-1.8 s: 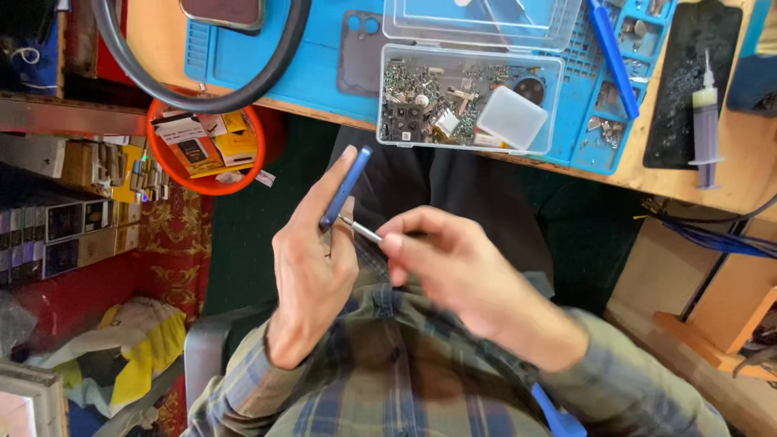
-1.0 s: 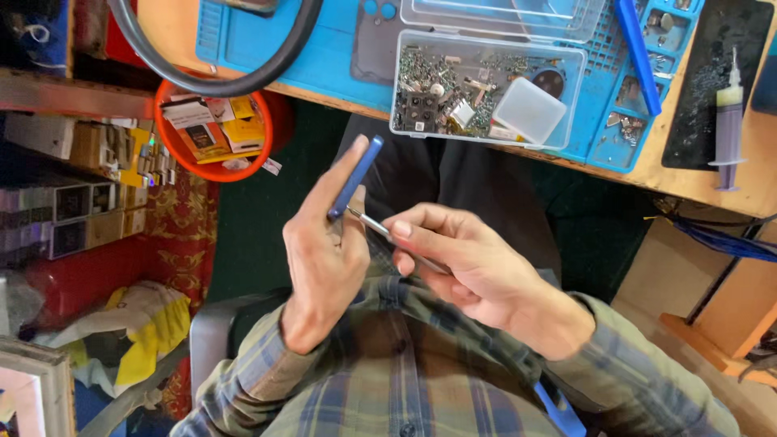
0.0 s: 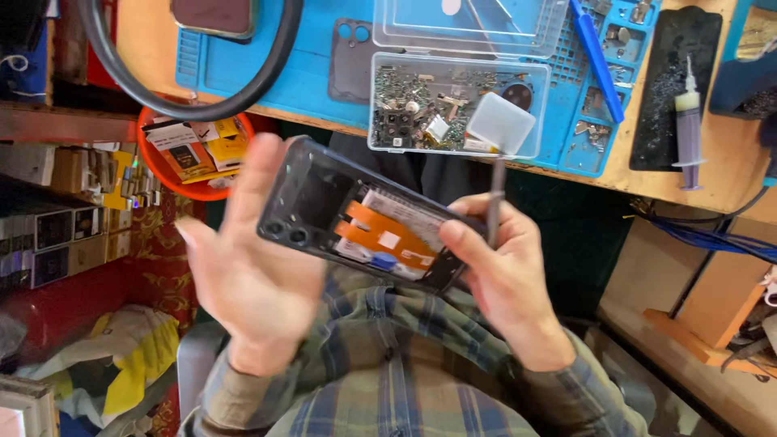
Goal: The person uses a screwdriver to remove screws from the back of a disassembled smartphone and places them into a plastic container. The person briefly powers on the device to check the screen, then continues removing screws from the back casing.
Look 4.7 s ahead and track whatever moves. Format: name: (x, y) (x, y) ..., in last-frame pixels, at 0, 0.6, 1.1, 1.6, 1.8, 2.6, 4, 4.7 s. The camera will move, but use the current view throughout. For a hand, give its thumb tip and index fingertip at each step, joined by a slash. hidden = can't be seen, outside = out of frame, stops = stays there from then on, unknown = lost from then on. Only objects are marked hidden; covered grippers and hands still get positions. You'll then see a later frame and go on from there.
blue smartphone with back cover off: (368, 218) (418, 299) (390, 271) (374, 259) (368, 254) (361, 260) (374, 273) (364, 269)
silver precision screwdriver: (495, 204) (504, 203) (513, 122) (494, 130) (496, 123) (503, 163) (464, 233) (482, 254)
left hand: (207, 216)/(261, 144) (311, 209)/(285, 153) (365, 227)/(430, 199) (345, 195)/(407, 197) (337, 190)/(405, 188) (347, 192)/(364, 207) (370, 205)/(369, 210) (314, 181)/(387, 187)
right hand: (446, 227)/(453, 215) (456, 259)/(455, 251) (523, 142)/(505, 110) (483, 125)/(493, 124) (485, 117)/(494, 117) (510, 170)/(516, 154) (466, 252)/(469, 227) (495, 260)/(499, 249)

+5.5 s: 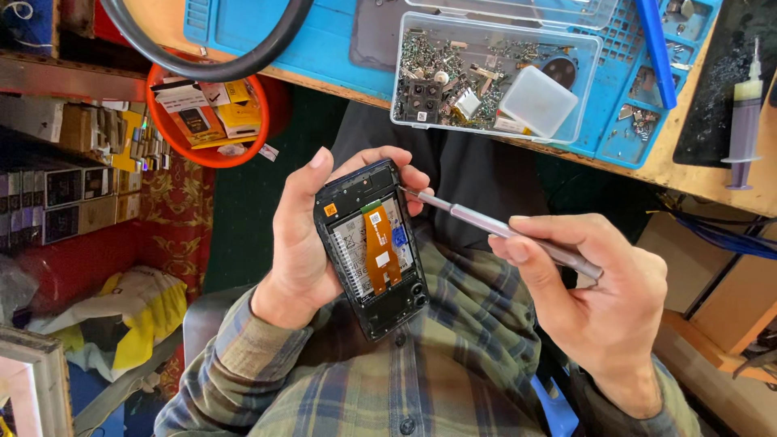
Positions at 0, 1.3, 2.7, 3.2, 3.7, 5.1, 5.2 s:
blue smartphone with back cover off: (371, 249) (374, 248) (360, 218) (352, 217) (331, 227) (323, 184) (347, 221)
silver precision screwdriver: (500, 229) (500, 223) (450, 217) (442, 217) (422, 226) (476, 204) (512, 197)
left hand: (323, 153)/(408, 162) (331, 156)/(414, 157) (361, 208)/(399, 147) (355, 230)/(392, 159) (333, 235)/(369, 160) (175, 154)/(247, 75) (163, 160)/(258, 162)
right hand: (513, 240)/(520, 227) (495, 236)/(520, 214) (454, 213)/(432, 211) (433, 223)/(419, 212) (416, 229)/(396, 216) (427, 234)/(427, 215) (456, 226)/(455, 206)

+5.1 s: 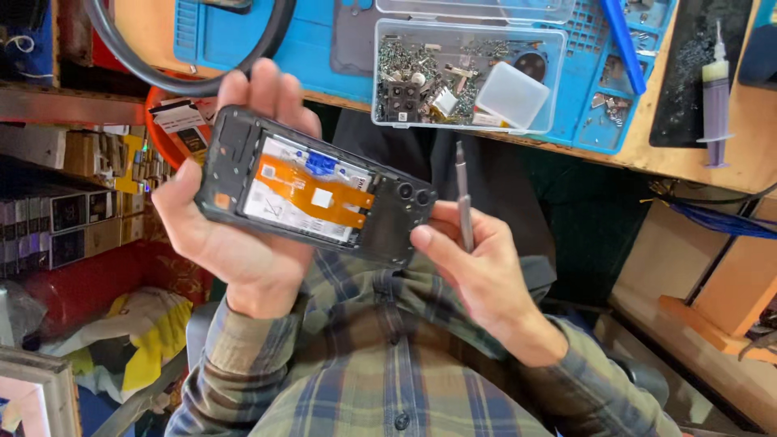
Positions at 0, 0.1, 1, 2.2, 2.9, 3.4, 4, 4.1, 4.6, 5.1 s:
blue smartphone with back cover off: (316, 188) (340, 221) (353, 252) (337, 240) (335, 247) (340, 252) (368, 246) (370, 250) (373, 256) (369, 257)
silver precision screwdriver: (464, 200) (496, 191) (496, 30) (455, 62) (452, 56) (498, 15) (442, 154) (408, 160) (394, 174) (409, 161)
left hand: (175, 166)/(238, 91) (165, 171)/(251, 167) (294, 170)/(394, 158) (275, 164)/(368, 150) (264, 162)/(367, 141) (266, 164)/(372, 143) (373, 202)/(392, 151) (379, 206)/(390, 176) (388, 211)/(398, 181) (395, 218)/(401, 225)
right hand: (419, 232)/(418, 214) (445, 222)/(444, 203) (487, 44)/(525, 72) (458, 61)/(470, 58) (466, 58)/(484, 61) (492, 34)/(519, 54) (418, 165)/(415, 166) (394, 163)/(394, 160) (392, 171)/(387, 166) (396, 192)/(413, 175)

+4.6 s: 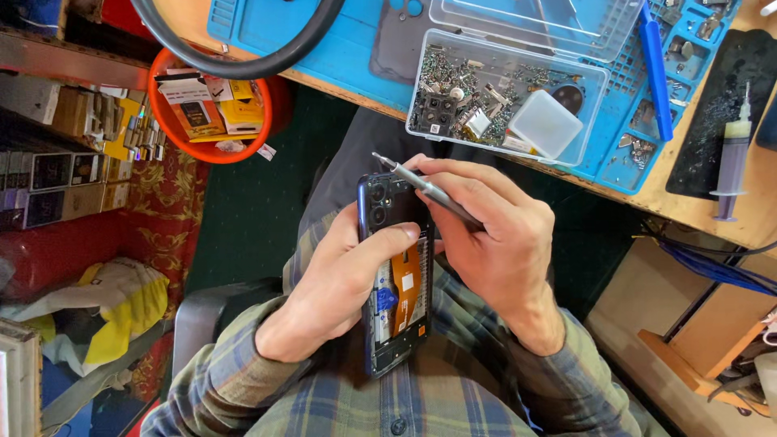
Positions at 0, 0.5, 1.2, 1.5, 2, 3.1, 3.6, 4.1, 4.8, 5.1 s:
blue smartphone with back cover off: (396, 269) (387, 268) (365, 212) (351, 199) (351, 200) (351, 193) (339, 187) (357, 194) (374, 196) (372, 201)
silver precision screwdriver: (430, 191) (442, 178) (512, 129) (498, 255) (471, 253) (457, 242) (447, 239) (443, 238) (443, 237) (435, 230)
left hand: (415, 225)/(427, 195) (418, 232)/(422, 239) (400, 207)/(403, 183) (381, 186)/(377, 157) (379, 186)/(377, 159) (375, 183)/(374, 152) (372, 175)/(371, 145) (372, 181)/(376, 155) (390, 179)/(397, 157) (387, 180)/(396, 155)
right hand: (428, 187)/(424, 182) (424, 207)/(444, 192) (526, 159)/(503, 128) (506, 269)/(524, 264) (478, 269)/(494, 258) (471, 263)/(483, 253) (455, 257)/(469, 244) (429, 256)/(451, 243) (431, 237)/(430, 243) (430, 236)/(430, 221)

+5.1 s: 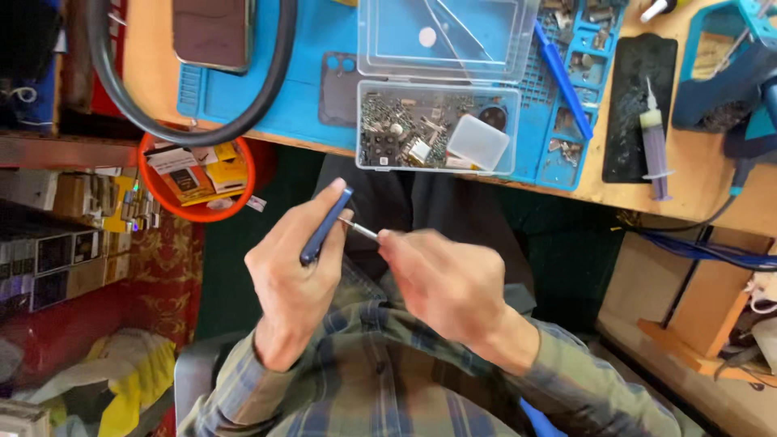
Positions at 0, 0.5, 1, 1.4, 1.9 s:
blue smartphone with back cover off: (327, 227) (337, 218) (338, 223) (327, 253) (364, 295)
silver precision screwdriver: (388, 244) (386, 233) (385, 241) (562, 150) (535, 84)
left hand: (338, 206)/(340, 184) (351, 206)/(356, 180) (356, 213)/(360, 185) (349, 238)/(350, 208) (369, 267)/(393, 230)
right hand: (385, 250)/(383, 237) (398, 252)/(375, 230) (383, 251)/(369, 234) (546, 177)/(530, 180) (546, 101)/(547, 94)

